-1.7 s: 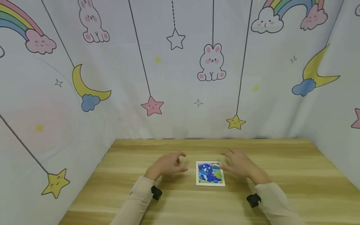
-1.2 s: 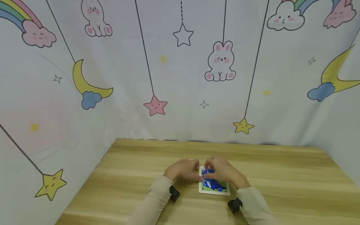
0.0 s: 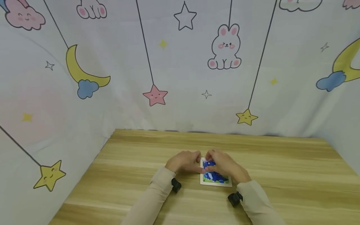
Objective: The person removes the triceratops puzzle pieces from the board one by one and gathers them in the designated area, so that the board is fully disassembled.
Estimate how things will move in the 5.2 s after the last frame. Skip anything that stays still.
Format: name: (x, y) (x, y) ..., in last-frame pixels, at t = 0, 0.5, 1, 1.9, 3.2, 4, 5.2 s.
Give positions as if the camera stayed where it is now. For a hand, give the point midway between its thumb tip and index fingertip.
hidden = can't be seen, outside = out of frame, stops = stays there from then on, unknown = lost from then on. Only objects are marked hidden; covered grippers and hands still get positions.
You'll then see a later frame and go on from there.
puzzle piece with blue horn and sky: (207, 164) (207, 164) (207, 164) (211, 161) hidden hidden (241, 164)
puzzle piece with blue frill and sky: (215, 165) (215, 165) (215, 165) (215, 165) (215, 165) (216, 164) (221, 159)
right hand: (202, 164) (202, 164) (204, 163) (208, 157) (213, 163) (212, 164) (221, 156)

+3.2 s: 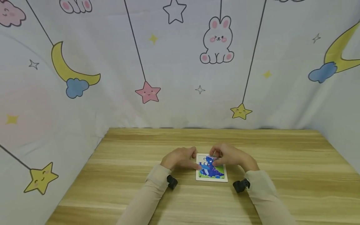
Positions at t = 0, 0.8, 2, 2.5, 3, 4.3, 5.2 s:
puzzle piece with blue frill and sky: (212, 160) (211, 159) (216, 154) (249, 156) (248, 159) stops
puzzle piece with mountain and sky: hidden hidden (219, 160) (219, 160) (219, 160) (217, 160) (262, 159)
right hand: (208, 158) (208, 160) (216, 152) (245, 153) (235, 150) (216, 160) (256, 153)

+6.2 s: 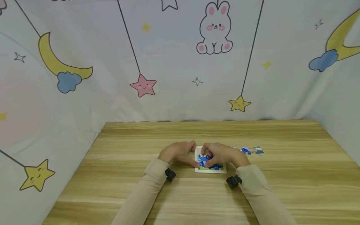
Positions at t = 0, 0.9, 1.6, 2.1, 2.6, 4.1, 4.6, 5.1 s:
puzzle piece with light blue dinosaur face: (202, 159) (204, 158) (204, 155) (236, 156) (235, 164) stops
puzzle piece with dark blue dinosaur body: (210, 160) (210, 160) (210, 160) (210, 160) (210, 160) (251, 164) stops
right hand: (200, 159) (202, 155) (205, 152) (235, 154) (227, 154) (242, 154) (217, 161) (216, 160)

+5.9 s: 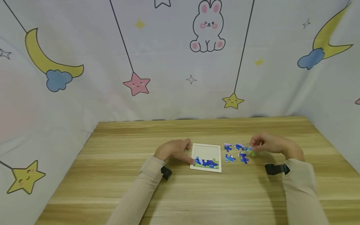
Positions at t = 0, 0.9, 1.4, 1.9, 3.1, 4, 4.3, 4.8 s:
puzzle piece with grass and lake: (251, 151) (255, 157) stops
puzzle piece with blue foot and grass: (198, 162) (198, 162) (198, 162) (198, 161) (233, 174) stops
puzzle piece with dark blue dinosaur legs: (206, 164) (206, 164) (206, 164) (206, 164) (206, 164) (206, 164) (211, 161) (245, 165)
right hand: (246, 149) (199, 153) (196, 161) (194, 157) (223, 162) (206, 164) (212, 159) (244, 163)

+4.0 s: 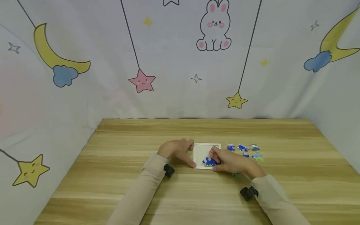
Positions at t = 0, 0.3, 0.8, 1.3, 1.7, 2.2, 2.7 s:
puzzle piece with dark blue dinosaur legs: (209, 162) (215, 160) (248, 164) (251, 173) stops
right hand: (209, 162) (215, 158) (247, 162) (237, 160) (213, 161) (212, 162) (216, 155)

